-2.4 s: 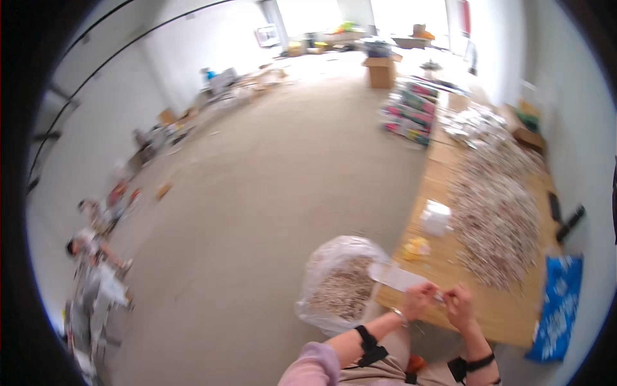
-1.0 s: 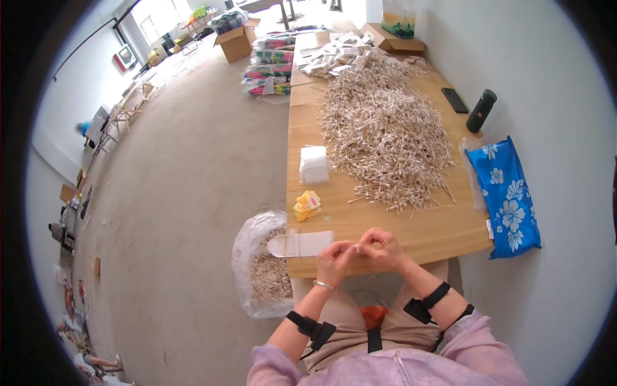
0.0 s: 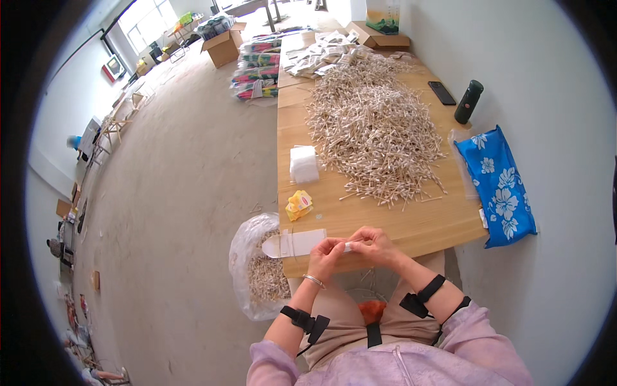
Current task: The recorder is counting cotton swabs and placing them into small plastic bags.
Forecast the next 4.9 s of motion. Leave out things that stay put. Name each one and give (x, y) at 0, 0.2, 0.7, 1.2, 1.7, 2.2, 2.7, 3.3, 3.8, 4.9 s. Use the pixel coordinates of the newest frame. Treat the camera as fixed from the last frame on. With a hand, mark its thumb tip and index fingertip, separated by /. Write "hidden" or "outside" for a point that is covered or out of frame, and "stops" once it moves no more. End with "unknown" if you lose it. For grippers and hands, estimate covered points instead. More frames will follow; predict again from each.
filled packet of cotton swabs with yellow label: (348, 248) (349, 247) (348, 245) (345, 244) (348, 245) (349, 233) (344, 230) (345, 227) (339, 238) (338, 226)
left hand: (343, 243)/(344, 241) (344, 244)/(345, 242) (348, 251)/(345, 241) (345, 247)/(342, 238) (344, 248)/(344, 238) (340, 239)/(340, 232) (335, 242)/(343, 231) (340, 237)/(337, 226) (345, 239)/(340, 222) (332, 239)/(316, 216)
right hand: (352, 245)/(351, 243) (353, 244)/(352, 243) (352, 247)/(350, 241) (351, 247)/(347, 237) (356, 244)/(350, 238) (352, 236)/(346, 227) (355, 234)/(347, 228) (348, 213)/(347, 215) (339, 219)/(340, 226) (342, 213)/(340, 216)

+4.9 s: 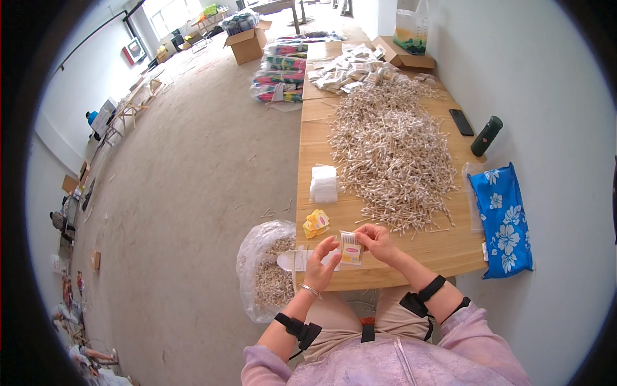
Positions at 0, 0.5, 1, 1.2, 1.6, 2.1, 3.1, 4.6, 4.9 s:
filled packet of cotton swabs with yellow label: (351, 248) (353, 257) (354, 261) (354, 260) (351, 258) (358, 263) (359, 263) (352, 259) (355, 276)
left hand: (344, 260)/(332, 237) (351, 263)/(349, 253) (348, 264)/(348, 256) (350, 264)/(350, 254) (353, 262)/(350, 252) (356, 266)/(354, 257) (357, 267)/(356, 258) (346, 259)/(348, 254) (332, 260)/(333, 257)
right hand: (355, 236)/(353, 239) (358, 262)/(356, 243) (362, 261)/(356, 254) (362, 262)/(356, 253) (359, 263)/(356, 247) (364, 265)/(361, 255) (363, 267)/(361, 258) (356, 260)/(353, 255) (354, 260)/(357, 259)

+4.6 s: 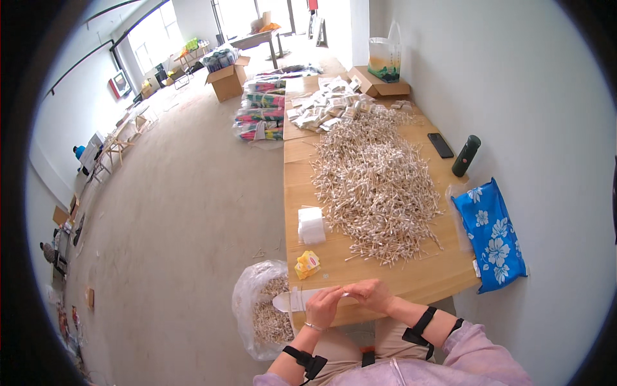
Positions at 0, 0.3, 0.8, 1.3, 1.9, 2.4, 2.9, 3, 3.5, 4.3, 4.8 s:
filled packet of cotton swabs with yellow label: (345, 295) (350, 310) hidden hidden hidden hidden hidden hidden hidden hidden hidden
small empty clear plastic bag: hidden hidden hidden (314, 234) (323, 233) (323, 232) (317, 265) (313, 277) (283, 285) stops
left hand: (339, 296)/(340, 291) (325, 298)/(326, 295) (329, 301)/(327, 298) (332, 303)/(330, 300) (335, 299)/(331, 296) (335, 300)/(332, 297) (322, 293)/(320, 287) (317, 291)/(313, 285) (282, 292)/(284, 291) stops
right hand: (349, 296)/(345, 292) (347, 296)/(350, 294) (358, 206)/(357, 205) (321, 238)/(330, 237) (328, 232)/(337, 236) (334, 231)/(337, 233) (325, 268)/(328, 269) (322, 282)/(325, 280) (300, 291)/(303, 295) (288, 283)/(293, 288) (287, 287)/(290, 290)

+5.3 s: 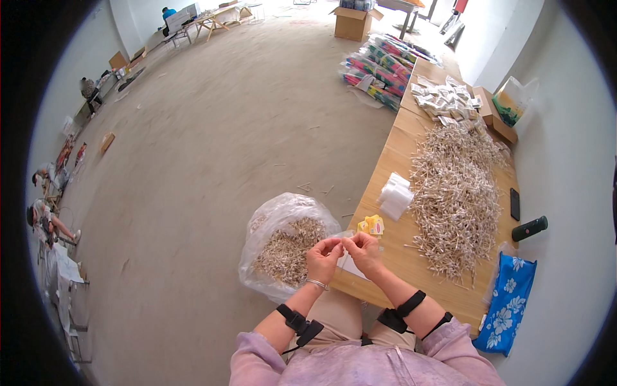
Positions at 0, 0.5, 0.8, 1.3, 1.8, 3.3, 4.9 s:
small empty clear plastic bag: (340, 241) (333, 237) (330, 233) (330, 233) (318, 234) (317, 242) (318, 245)
left hand: (340, 244)/(339, 240) (329, 241)/(328, 242) (329, 237)/(327, 236) (322, 236)/(316, 235) (324, 242)/(305, 227) (317, 251)/(320, 255) (320, 254)/(319, 257)
right hand: (344, 239)/(347, 245) (333, 245)/(341, 250) (336, 244)/(344, 248) (333, 247)/(336, 246) (329, 251)/(333, 250) (337, 244)/(334, 240) (331, 241)/(331, 239)

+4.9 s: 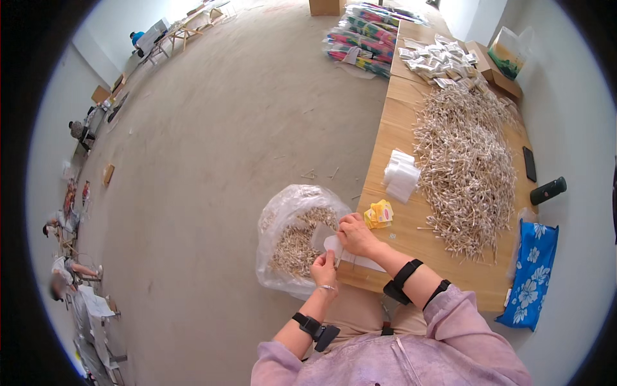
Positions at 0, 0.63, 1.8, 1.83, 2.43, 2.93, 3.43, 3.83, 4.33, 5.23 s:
left hand: (331, 248)/(331, 251) (340, 253)/(337, 259) (410, 264)/(423, 241) (411, 264)/(423, 241) (415, 266)/(427, 242) (416, 263)/(424, 238) (418, 259)/(425, 234) (418, 258)/(425, 233) (408, 238)/(417, 222) (408, 229)/(414, 220)
right hand: (339, 233)/(340, 231) (344, 232)/(344, 231) (487, 195)/(500, 193) (490, 192)/(504, 193) (486, 183)/(496, 183) (446, 208)/(456, 190) (478, 230)/(492, 213) (440, 247)/(450, 228) (433, 251)/(440, 234) (437, 248)/(443, 231)

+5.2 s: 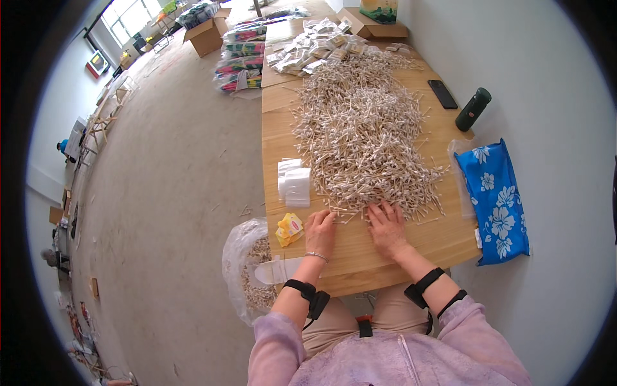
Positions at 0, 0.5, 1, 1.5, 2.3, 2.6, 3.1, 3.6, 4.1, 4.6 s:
small bunch of cotton swabs: (336, 220) (335, 229) (343, 238) (347, 238) (349, 234) (346, 237) (343, 235) (346, 234) (352, 243) (359, 244)
left hand: (332, 225)/(333, 214) (335, 235)/(332, 226) (335, 243)/(335, 238) (337, 244)/(337, 237) (343, 242)/(343, 232) (339, 243)/(339, 238) (335, 242)/(334, 237) (338, 241)/(338, 236) (346, 250)/(346, 239) (353, 254)/(351, 238)
right hand: (371, 229)/(368, 210) (366, 223)/(365, 207) (362, 215)/(359, 204) (362, 225)/(358, 218) (370, 226)/(365, 218) (374, 225)/(371, 220) (369, 231)/(365, 229) (355, 247)/(353, 244) (359, 230)/(354, 227) (379, 227)/(384, 221)

